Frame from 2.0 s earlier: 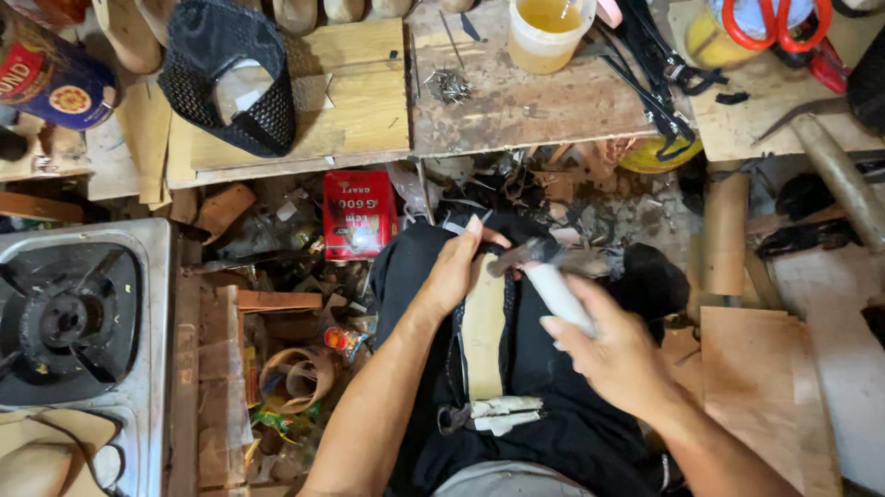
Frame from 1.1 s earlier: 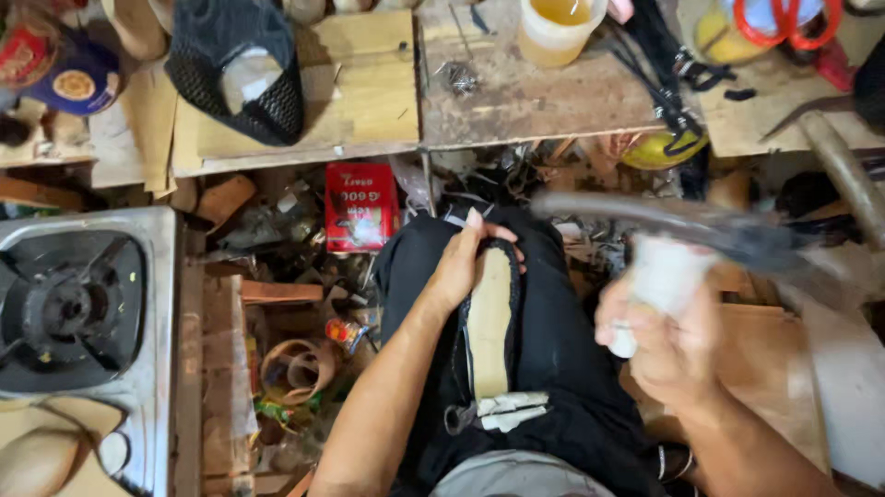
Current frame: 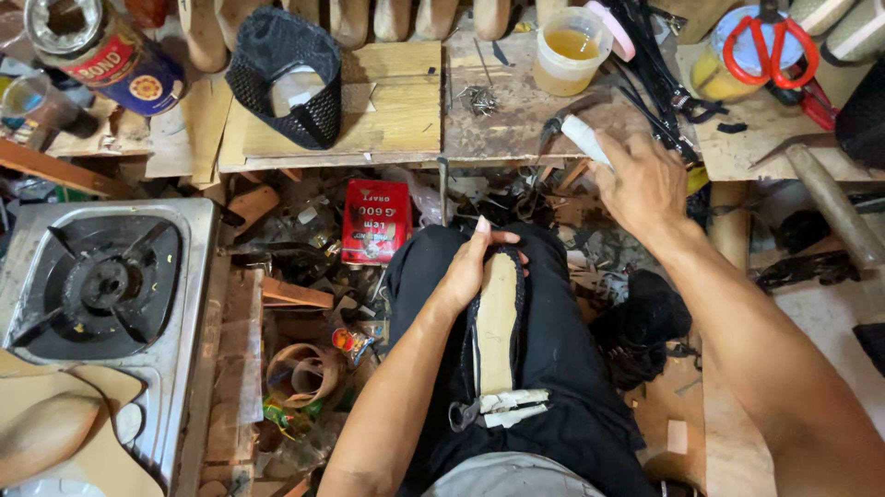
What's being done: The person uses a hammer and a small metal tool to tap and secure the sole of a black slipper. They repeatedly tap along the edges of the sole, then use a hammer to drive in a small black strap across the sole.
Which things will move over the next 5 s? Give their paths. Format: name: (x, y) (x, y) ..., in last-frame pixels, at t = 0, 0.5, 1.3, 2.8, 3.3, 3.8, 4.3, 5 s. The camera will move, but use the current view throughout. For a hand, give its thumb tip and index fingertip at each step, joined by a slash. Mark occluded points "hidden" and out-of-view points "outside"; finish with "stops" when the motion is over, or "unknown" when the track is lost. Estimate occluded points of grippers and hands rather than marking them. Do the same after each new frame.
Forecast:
hammer with white handle: (586, 141) (605, 153) stops
pincers with white wrapped handles: (498, 407) (507, 423) hidden (589, 452) (589, 452) (589, 452) (568, 437) (632, 436)
black mesh slipper on last with tan sole: (496, 320) (488, 329) (541, 329) (535, 376) (541, 390) (541, 379) (513, 361) (514, 374)
left hand: (482, 217)/(520, 239) (456, 263)/(488, 269) (478, 233)/(528, 215) (541, 402)/(531, 311) (556, 383)/(557, 308) (565, 364)/(564, 300) (516, 333)/(511, 272) (501, 373)/(508, 272)
right hand: (597, 168)/(598, 135) (527, 429)/(526, 416) (549, 418)/(581, 359) (563, 376)/(562, 343) (578, 336)/(581, 329) (581, 321)/(584, 316) (547, 394)/(560, 390) (608, 453)/(606, 388)

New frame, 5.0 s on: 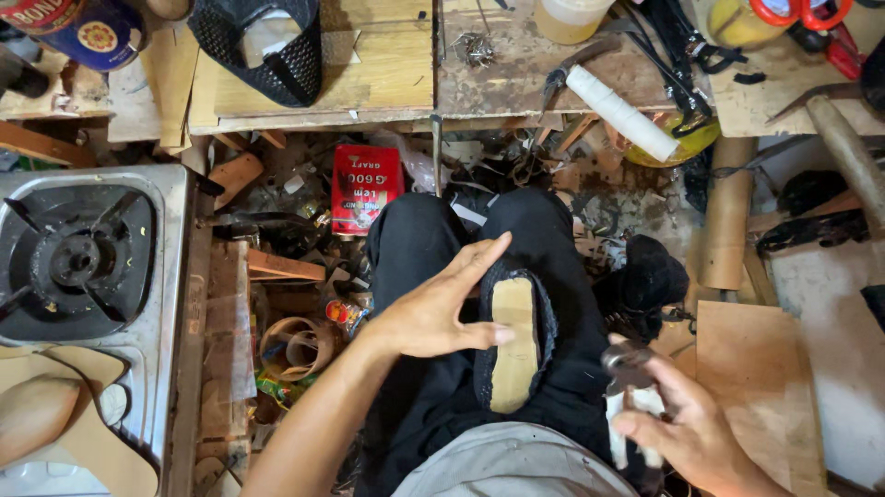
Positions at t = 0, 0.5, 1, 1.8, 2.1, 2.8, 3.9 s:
pincers with white wrapped handles: (632, 398) (577, 382) (611, 349) (570, 310) (570, 317) (625, 325) (600, 349)
black mesh slipper on last with tan sole: (513, 340) (519, 350) (543, 355) (527, 342) (521, 343) (551, 329) (537, 333)
left hand: (500, 338)/(507, 233) (487, 349)/(520, 246) (558, 337)/(556, 260) (542, 306)/(532, 242) (534, 305)/(522, 241) (564, 326)/(559, 254) (546, 343)/(539, 277)
right hand: (607, 415)/(605, 351) (592, 392)/(554, 363) (616, 353)/(578, 343) (558, 317)/(561, 302) (566, 334)/(550, 316) (603, 344)/(606, 347) (589, 365)/(579, 368)

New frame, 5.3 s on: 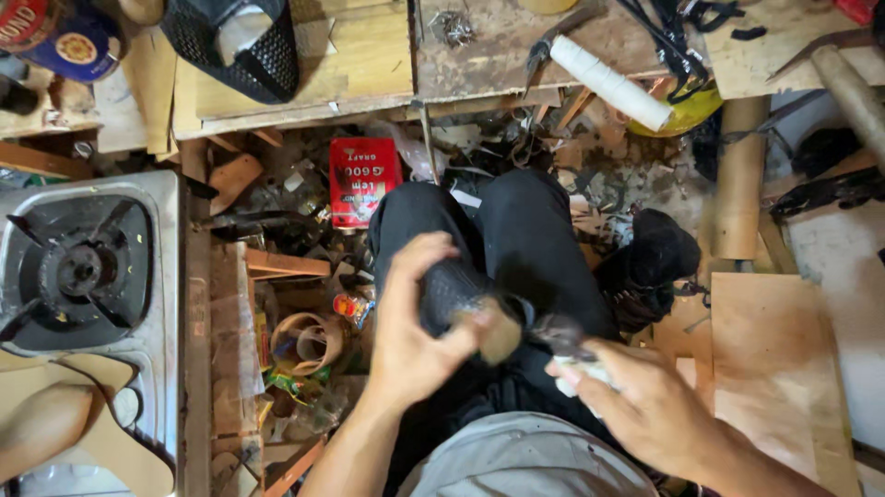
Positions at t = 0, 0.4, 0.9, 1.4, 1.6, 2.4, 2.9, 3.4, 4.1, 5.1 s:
pincers with white wrapped handles: (575, 364) (534, 314) (496, 276) (494, 280) (499, 285) (525, 255) (523, 241) (539, 228) (499, 251) (539, 307)
black mesh slipper on last with tan sole: (466, 306) (476, 233) (479, 225) (481, 225) (490, 222) (497, 205) (499, 217) (500, 214) (483, 216) (474, 237)
left hand: (480, 321)/(435, 250) (443, 285)/(429, 240) (447, 283)/(453, 232) (458, 279)/(460, 231) (474, 249)/(473, 211) (490, 231)/(487, 197) (489, 229)/(487, 184) (488, 218)/(487, 177) (421, 262)/(426, 223) (418, 281)/(409, 229)
right hand: (579, 381)/(565, 363) (527, 327)/(522, 302) (500, 290)/(491, 254) (499, 291)/(499, 264) (502, 298)/(500, 269) (529, 264)/(530, 246) (520, 246)/(532, 245) (536, 230)/(538, 236) (495, 256)/(505, 247) (534, 317)/(525, 322)

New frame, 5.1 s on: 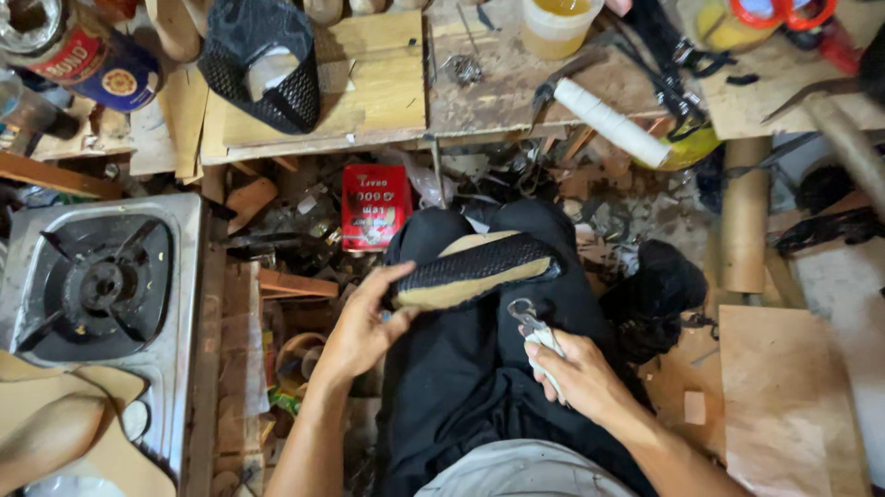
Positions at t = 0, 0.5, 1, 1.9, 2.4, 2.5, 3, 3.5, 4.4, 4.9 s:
pincers with white wrapped handles: (539, 338) (513, 321) (518, 318) (514, 297) (547, 280) (544, 281) (572, 272) (526, 278) (492, 328) (491, 315)
black mesh slipper on last with tan sole: (476, 269) (479, 263) (479, 265) (485, 250) (491, 251) (489, 250) (494, 246) (492, 245) (480, 260) (473, 258)
left hand: (420, 311)/(413, 260) (472, 291)/(468, 257) (469, 299)/(471, 265) (485, 263)/(485, 236) (489, 268)/(491, 237) (489, 266)/(489, 237) (489, 257)/(487, 226) (483, 259)/(486, 221) (442, 308)/(441, 275) (439, 294)/(437, 266)
right hand: (534, 348)/(525, 353) (509, 330)/(500, 319) (521, 328)/(514, 309) (519, 308)/(520, 300) (549, 299)/(543, 289) (544, 291)/(539, 262) (553, 260)/(559, 251) (518, 284)/(530, 290) (498, 336)/(479, 334) (484, 321)/(484, 325)

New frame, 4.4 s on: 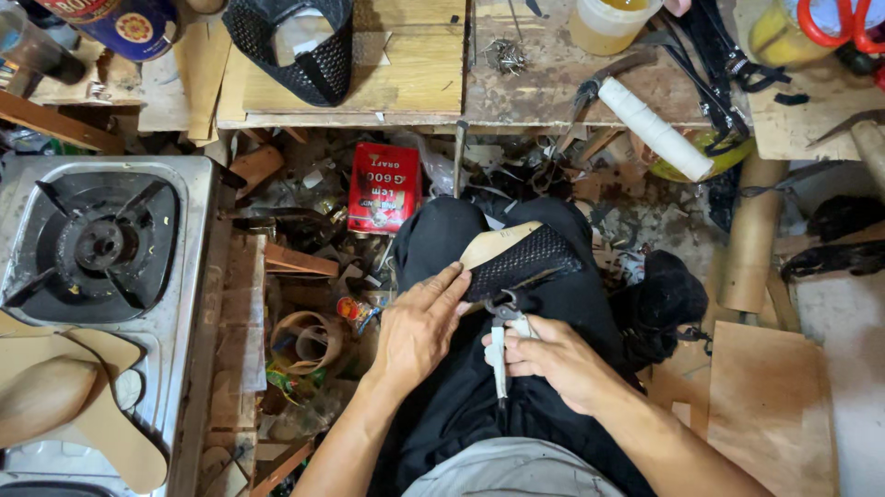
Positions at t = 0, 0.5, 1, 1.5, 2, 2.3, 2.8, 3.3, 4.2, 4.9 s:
pincers with white wrapped handles: (507, 331) (508, 318) (511, 313) (520, 306) (556, 315) (536, 308) (603, 294) (591, 343) (597, 336) (544, 50)
black mesh slipper on last with tan sole: (506, 262) (499, 259) (507, 258) (509, 257) (510, 258) (514, 254) (550, 296) (549, 355) (541, 365) (511, 328)
left hand: (462, 307)/(465, 274) (459, 292)/(461, 264) (487, 279)/(487, 252) (475, 287)/(486, 248) (479, 299)/(488, 243) (499, 287)/(495, 241) (576, 262)/(576, 196) (543, 260)/(560, 271) (539, 262)/(550, 283) (481, 229)/(508, 250)
right hand: (514, 340)/(493, 335) (500, 324)/(499, 327) (515, 322)/(521, 324) (514, 311)/(524, 316) (540, 311)/(542, 297) (526, 311)/(534, 310) (597, 288)/(587, 270) (586, 358)/(566, 356) (608, 361)/(597, 305) (560, 71)/(556, 10)

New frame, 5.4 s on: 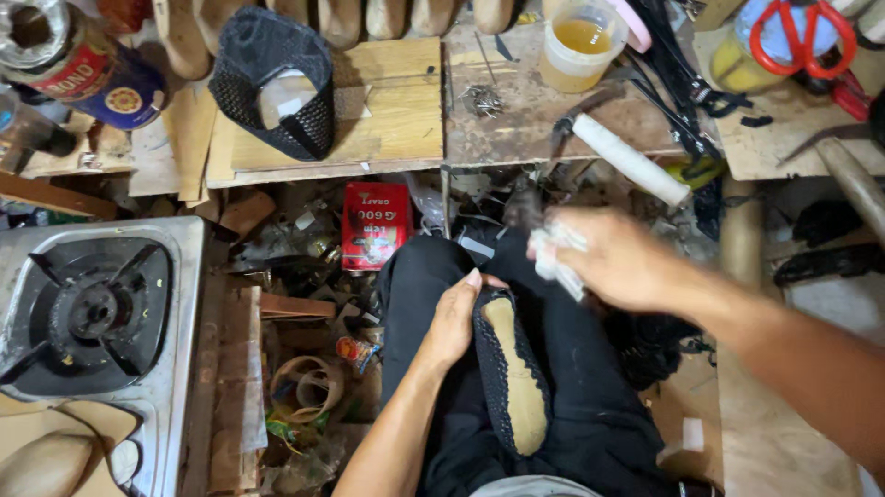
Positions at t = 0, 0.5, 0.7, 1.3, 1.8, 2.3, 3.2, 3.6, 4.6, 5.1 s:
pincers with white wrapped handles: (548, 248) (619, 387) (600, 385) (598, 395) (568, 384) (573, 390) (591, 367) (608, 365) (582, 365) (600, 380)
black mesh slipper on last with tan sole: (510, 370) (562, 408) (560, 414) (553, 423) (549, 426) (544, 417) (551, 411) (556, 408) (548, 411) (554, 424)
left hand: (474, 274)/(504, 290) (552, 315)/(563, 328) (548, 316)/(563, 331) (565, 346)/(561, 349) (553, 335)/(555, 341) (528, 313)/(540, 323) (557, 365)/(569, 306) (572, 355)/(577, 305) (557, 347)/(567, 309) (567, 360)/(573, 323)
right hand: (550, 253)/(544, 254) (613, 395)/(599, 403) (594, 399)/(598, 405) (601, 414)/(603, 403) (568, 394)/(583, 397) (583, 398)/(582, 400) (611, 383)/(590, 336) (617, 382)/(606, 341) (583, 386)/(587, 336) (602, 403)/(597, 350)

